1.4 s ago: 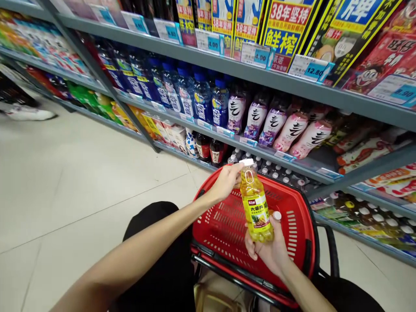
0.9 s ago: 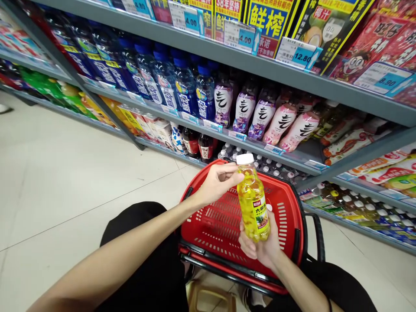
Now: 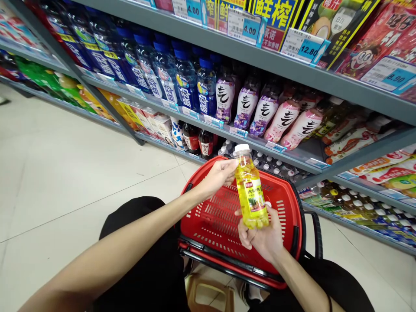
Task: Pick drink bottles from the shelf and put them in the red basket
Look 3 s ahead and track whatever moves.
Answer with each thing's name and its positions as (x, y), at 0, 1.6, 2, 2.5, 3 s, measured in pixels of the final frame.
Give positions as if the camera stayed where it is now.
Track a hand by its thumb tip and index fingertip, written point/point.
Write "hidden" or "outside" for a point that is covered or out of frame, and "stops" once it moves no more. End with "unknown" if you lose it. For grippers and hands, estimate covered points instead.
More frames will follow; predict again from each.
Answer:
left hand: (243, 163)/(236, 173) (232, 160)/(242, 166) (232, 166)/(248, 165) (232, 164)/(247, 158) (238, 163)/(242, 158)
right hand: (266, 202)/(239, 216) (254, 213)/(272, 194) (255, 211)/(274, 197) (251, 214)/(270, 195) (261, 204)/(240, 211)

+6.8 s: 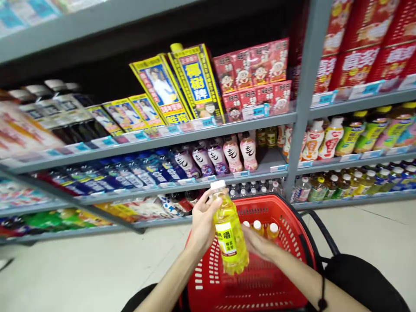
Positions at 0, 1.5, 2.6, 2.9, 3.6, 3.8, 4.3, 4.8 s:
yellow drink bottle with white cap: (228, 231) (228, 238) (230, 233) (235, 241) (232, 234) (234, 234) stops
left hand: (225, 198)/(219, 189) (209, 224)/(211, 201) (197, 222)/(208, 201) (203, 221)/(212, 202) (230, 237)/(230, 231) (234, 235)/(232, 230) (239, 232)/(238, 227) (240, 253)/(236, 253)
right hand: (234, 227)/(225, 244) (232, 257)/(232, 237) (238, 235)/(232, 237) (240, 234)/(225, 263) (260, 260)/(264, 258) (262, 259)/(267, 259) (261, 260)/(265, 258) (264, 252)/(267, 250)

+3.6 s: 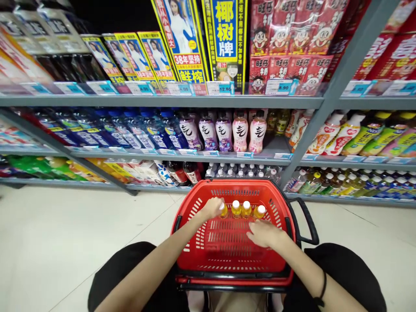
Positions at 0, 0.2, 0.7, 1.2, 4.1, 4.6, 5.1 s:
left hand: (221, 211)/(222, 207) (224, 211)/(223, 206) (229, 209)/(229, 205) (232, 225)/(226, 225) (234, 281)/(233, 273) (230, 279)/(225, 282) (230, 290)/(230, 283)
right hand: (249, 233)/(253, 233) (252, 233)/(255, 233) (250, 234)/(253, 233) (254, 228)/(256, 227) (252, 145)/(257, 142) stops

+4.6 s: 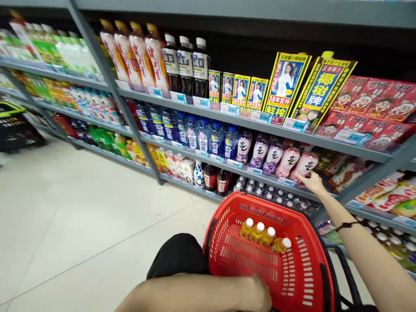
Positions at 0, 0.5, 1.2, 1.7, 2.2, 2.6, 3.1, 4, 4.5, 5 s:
pink drink bottle with black cap: (305, 166) (305, 166) (305, 166) (305, 164) (305, 165) (305, 164) (305, 164) (305, 164) (312, 168) (337, 205)
left hand: (256, 309)/(253, 310) outside outside/(260, 308) outside/(257, 307) outside/(259, 311) outside/(258, 311) outside/(260, 310) outside/(260, 310) unknown
right hand: (295, 176)/(300, 173) (295, 177)/(301, 174) (296, 175)/(300, 172) (296, 174)/(300, 172) (296, 174)/(300, 172) (296, 175)/(301, 172) (295, 175)/(301, 172) (296, 174)/(301, 172) (299, 177)/(305, 175) (305, 200)/(311, 191)

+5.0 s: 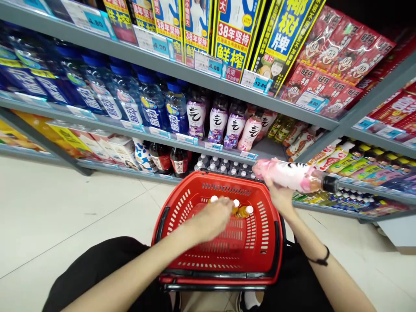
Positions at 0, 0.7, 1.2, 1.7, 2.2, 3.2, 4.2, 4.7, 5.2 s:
pink drink bottle with black cap: (292, 176) (225, 207) (228, 211) (229, 208) (237, 224) (229, 216) (233, 220) stops
right hand: (265, 175)/(270, 164) (225, 237)/(225, 210) (224, 248)/(231, 216) (228, 242)/(228, 215) (247, 217)/(222, 236) unknown

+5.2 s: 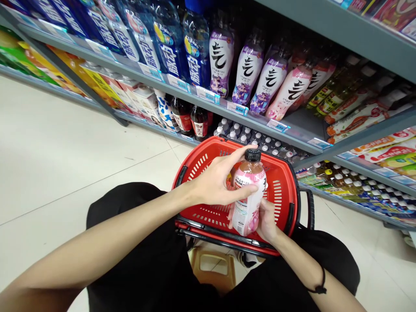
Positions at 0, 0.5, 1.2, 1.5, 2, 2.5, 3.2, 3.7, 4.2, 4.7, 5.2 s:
pink drink bottle with black cap: (248, 193) (249, 194) (248, 194) (248, 194) (248, 195) (248, 195) (254, 199) stops
left hand: (256, 191)/(262, 148) (255, 191)/(262, 146) (255, 192)/(256, 148) (255, 192)/(256, 151) (256, 192)/(257, 150) (255, 191)/(255, 148) (253, 184)/(257, 149) (254, 184)/(255, 146) (254, 184)/(254, 148) (255, 181)/(253, 146) (249, 182)/(258, 146)
right hand: (260, 196)/(236, 204) (260, 195)/(235, 207) (259, 196)/(239, 202) (260, 196)/(236, 209) (259, 197)/(234, 201) (257, 204)/(231, 211) (267, 195)/(233, 224) (268, 194)/(236, 227) (268, 194)/(241, 227) (268, 194)/(241, 226) (270, 196)/(236, 229)

